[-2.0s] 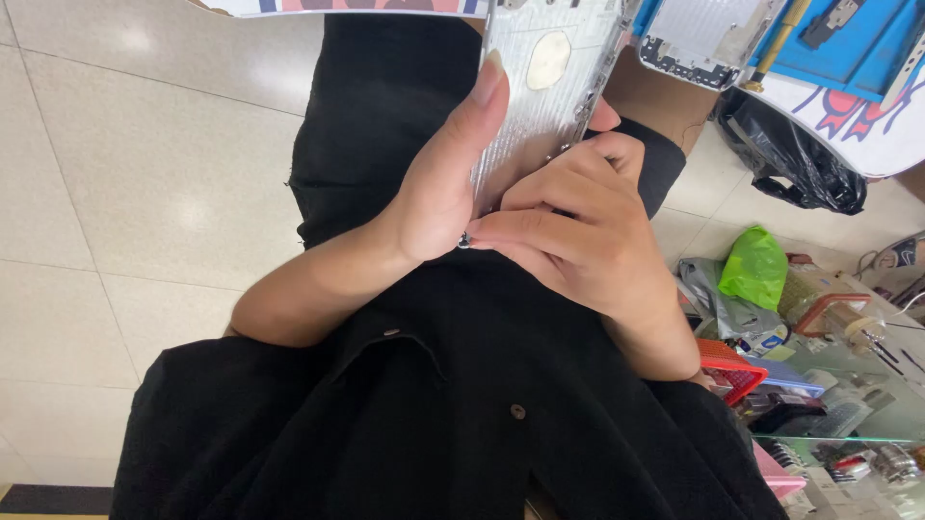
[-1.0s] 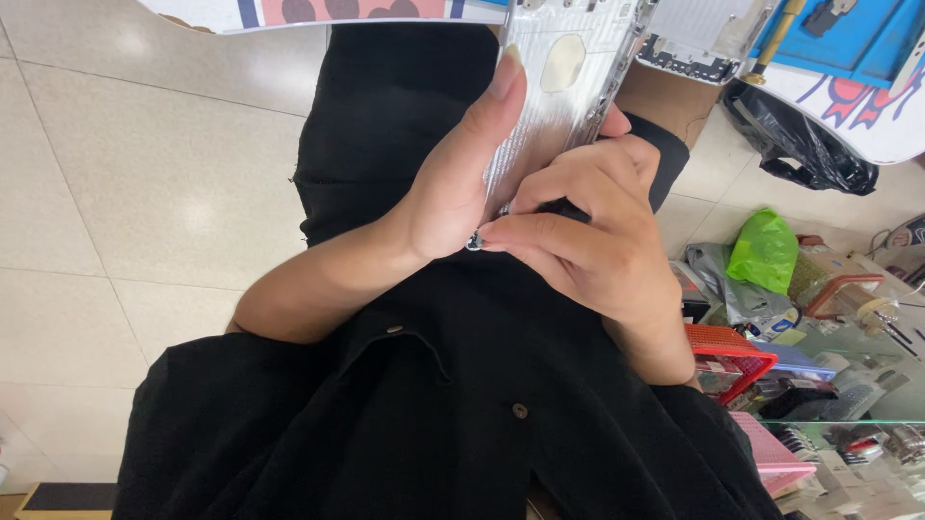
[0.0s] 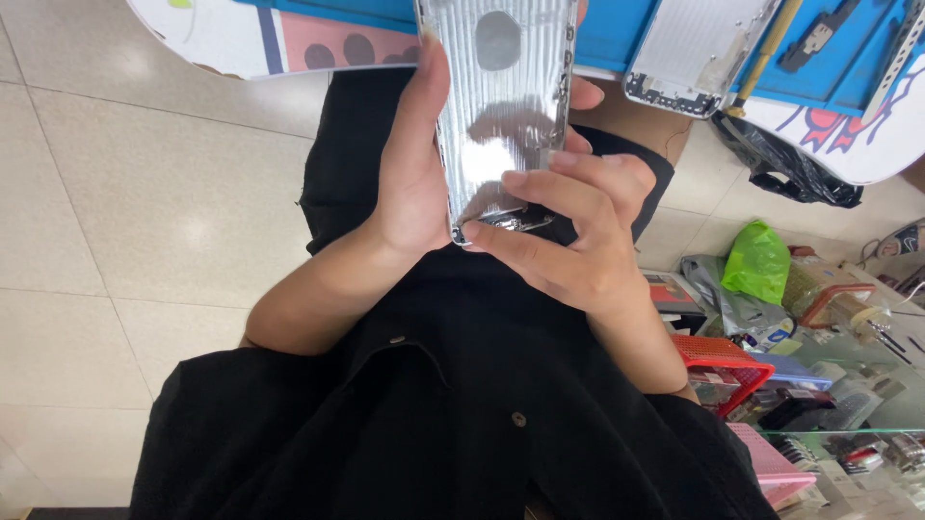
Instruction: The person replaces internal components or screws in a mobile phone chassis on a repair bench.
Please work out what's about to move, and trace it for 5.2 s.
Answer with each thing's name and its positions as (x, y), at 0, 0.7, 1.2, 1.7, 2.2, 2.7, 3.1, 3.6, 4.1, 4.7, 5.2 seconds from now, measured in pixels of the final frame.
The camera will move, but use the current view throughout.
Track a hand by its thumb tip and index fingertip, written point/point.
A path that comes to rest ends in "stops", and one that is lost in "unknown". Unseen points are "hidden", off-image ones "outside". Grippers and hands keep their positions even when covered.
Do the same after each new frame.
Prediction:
ribbed silver phone chassis with black flex cable: (500, 101) outside outside stops
gold precision screwdriver: (765, 55) (765, 55) (765, 55) (765, 55) (765, 55) (765, 55) (775, 64) (828, 134) (750, 262) (766, 252) (722, 194)
left hand: (415, 48)/(551, 43) (440, 141)/(390, 13) (446, 103)/(442, 22) (637, 254)/(592, 252) (580, 170)/(557, 196) (619, 149)/(616, 160) (614, 155)/(612, 162) (611, 158)/(614, 159) (614, 160)/(614, 156) (615, 163)/(614, 156) (609, 161)/(617, 143)
right hand: (470, 237)/(475, 231) (461, 167)/(467, 135) (477, 128)/(487, 81) (665, 188)/(692, 169) (862, 115)/(896, 94) (734, 128)/(770, 103) (771, 128)/(797, 133) (883, 251)/(916, 206) (903, 320)/(860, 268) (897, 193)/(836, 207) (780, 213)/(711, 124)

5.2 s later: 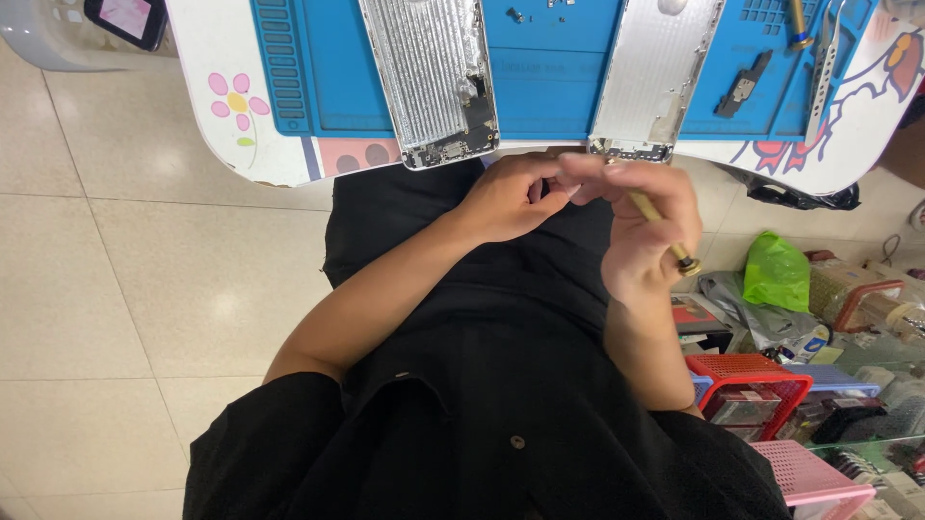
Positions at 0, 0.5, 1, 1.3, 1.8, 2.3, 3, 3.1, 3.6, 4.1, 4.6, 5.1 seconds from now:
gold precision screwdriver: (653, 220) (607, 224) (604, 199) (629, 146) (608, 31) (613, 25) (684, 250) (682, 261) (679, 281) (692, 286) (698, 294) (697, 296)
left hand: (569, 197)/(574, 181) (568, 197)/(571, 185) (568, 198)/(569, 186) (572, 193)/(570, 188) (569, 193)/(567, 188) (569, 190)/(568, 186) (596, 280)/(585, 237) (610, 303)/(600, 251) (626, 311)/(615, 281) (627, 309)/(611, 283) stops
right hand: (672, 239)/(619, 171) (582, 220)/(604, 206) (618, 243)/(579, 186) (632, 153)/(652, 118) (589, 31)/(587, 4) (598, 29)/outside (729, 245)/(677, 251) (728, 258)/(679, 257) (718, 274)/(672, 276) (735, 283)/(686, 279) (741, 300)/(687, 289) (736, 303)/(682, 288)

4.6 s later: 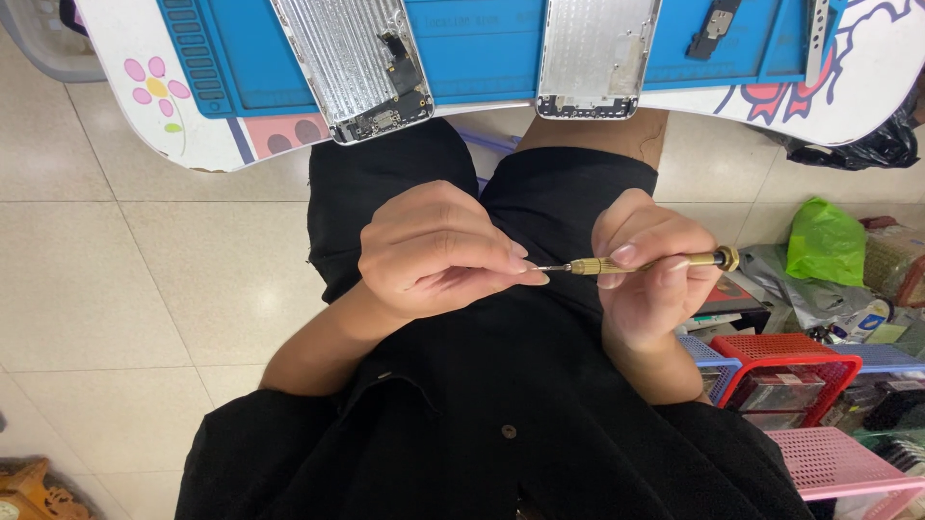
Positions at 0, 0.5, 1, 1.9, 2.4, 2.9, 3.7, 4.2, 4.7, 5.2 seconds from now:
gold precision screwdriver: (633, 263) (631, 265) (632, 262) (608, 229) (461, 134) (369, 112) (348, 116) (341, 117) (321, 167) (293, 137)
left hand: (546, 279)/(518, 252) (547, 280)/(520, 254) (546, 280)/(524, 252) (422, 207)/(409, 182) (337, 159)/(301, 120) (313, 147)/(277, 100) (306, 145)/(275, 101) (301, 140)/(273, 102) (293, 142)/(272, 105) (293, 154)/(266, 121)
right hand: (679, 267)/(629, 258) (673, 271)/(624, 258) (668, 266)/(619, 256) (598, 237)/(608, 218) (431, 138)/(437, 122) (325, 117)/(343, 99) (307, 122)/(332, 101) (296, 118)/(324, 100) (290, 158)/(261, 130) (312, 156)/(297, 132)

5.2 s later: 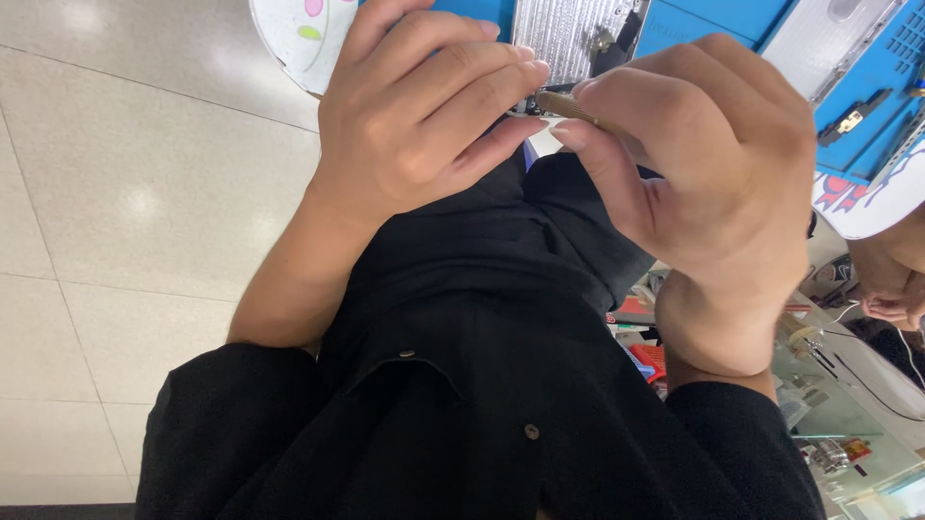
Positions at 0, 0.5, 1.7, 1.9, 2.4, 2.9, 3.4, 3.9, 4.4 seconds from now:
gold precision screwdriver: (581, 113) (550, 115) (578, 122) (599, 130) (773, 113) (839, 54) (841, 8) (875, 11) (849, 11)
left hand: (518, 121)/(525, 75) (513, 126)/(517, 88) (515, 113)/(517, 75) (520, 107)/(526, 66) (551, 131)/(537, 72) (537, 108)/(522, 67) (527, 103)/(512, 68) (562, 37)/(565, 14) outside
right hand: (581, 138)/(613, 114) (535, 139)/(617, 122) (553, 124)/(608, 126) (567, 129)/(614, 122) (771, 109)/(802, 99) (830, 89)/(857, 51) (816, 16)/outside (859, 18)/outside (832, 26)/outside

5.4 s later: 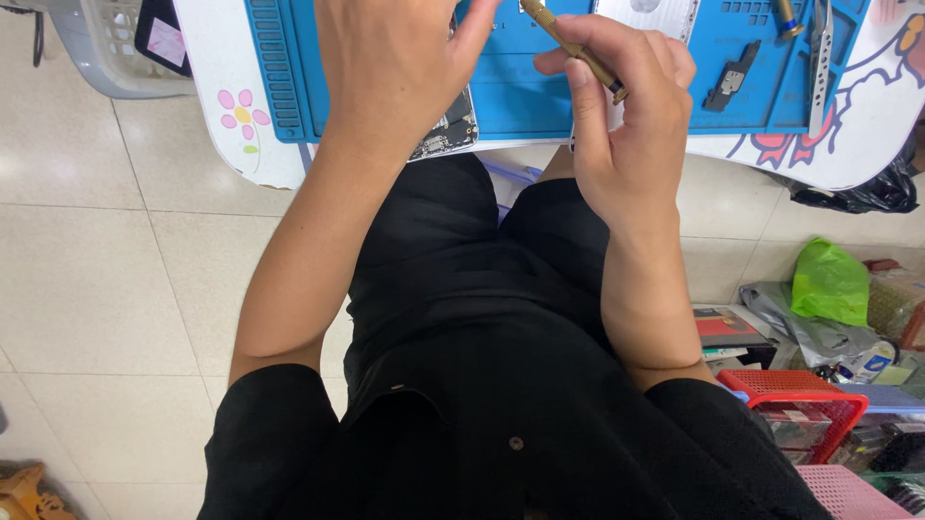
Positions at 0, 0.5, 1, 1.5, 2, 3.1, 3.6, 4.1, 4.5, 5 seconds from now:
gold precision screwdriver: (571, 46) (598, 43) (630, 94) (664, 259) (677, 287) (671, 276) (671, 279) (664, 277) (657, 279) (654, 278)
right hand: (569, 56)/(566, 26) (600, 54)/(591, 25) (639, 113)/(641, 86) (713, 251)/(679, 254) (727, 275)/(692, 279) (719, 272)/(686, 271) (719, 275)/(686, 273) (715, 275)/(682, 271) (704, 275)/(674, 272) (701, 275)/(672, 272)

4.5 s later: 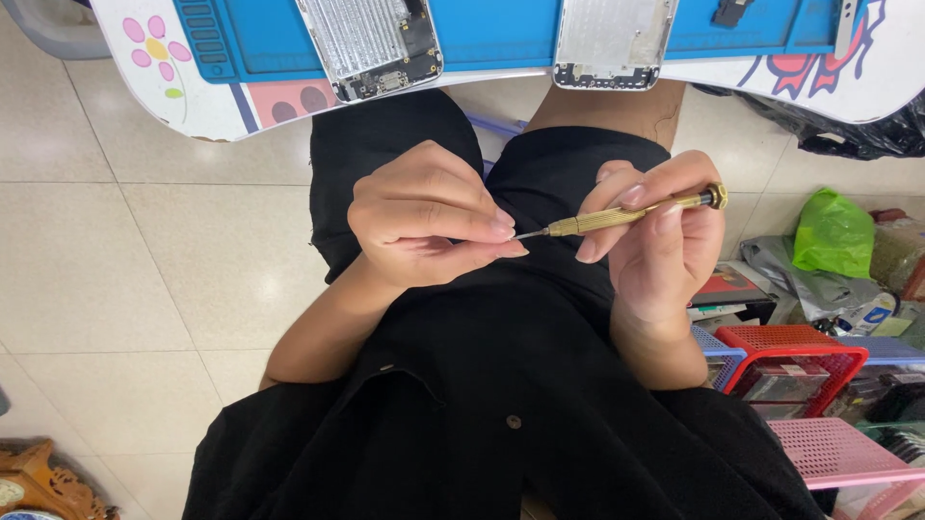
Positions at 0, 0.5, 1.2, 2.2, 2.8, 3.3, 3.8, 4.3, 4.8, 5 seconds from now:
gold precision screwdriver: (622, 215) (619, 215) (637, 197) (367, 66) (366, 75) (352, 81) (322, 102) (319, 92) (314, 115) (284, 91)
left hand: (527, 249)/(504, 226) (526, 246)/(503, 226) (431, 205)/(424, 171) (326, 114)/(288, 50) (314, 103)/(284, 46) (315, 97)/(282, 44) (311, 98)/(282, 48) (324, 111)/(284, 61) stops
right hand: (671, 204)/(641, 207) (669, 205)/(639, 207) (704, 182)/(652, 189) (329, 83)/(358, 57) (324, 90)/(357, 62) (308, 93)/(339, 64) (297, 122)/(280, 72) (306, 109)/(285, 87) (288, 114)/(307, 94) (288, 109)/(327, 90)

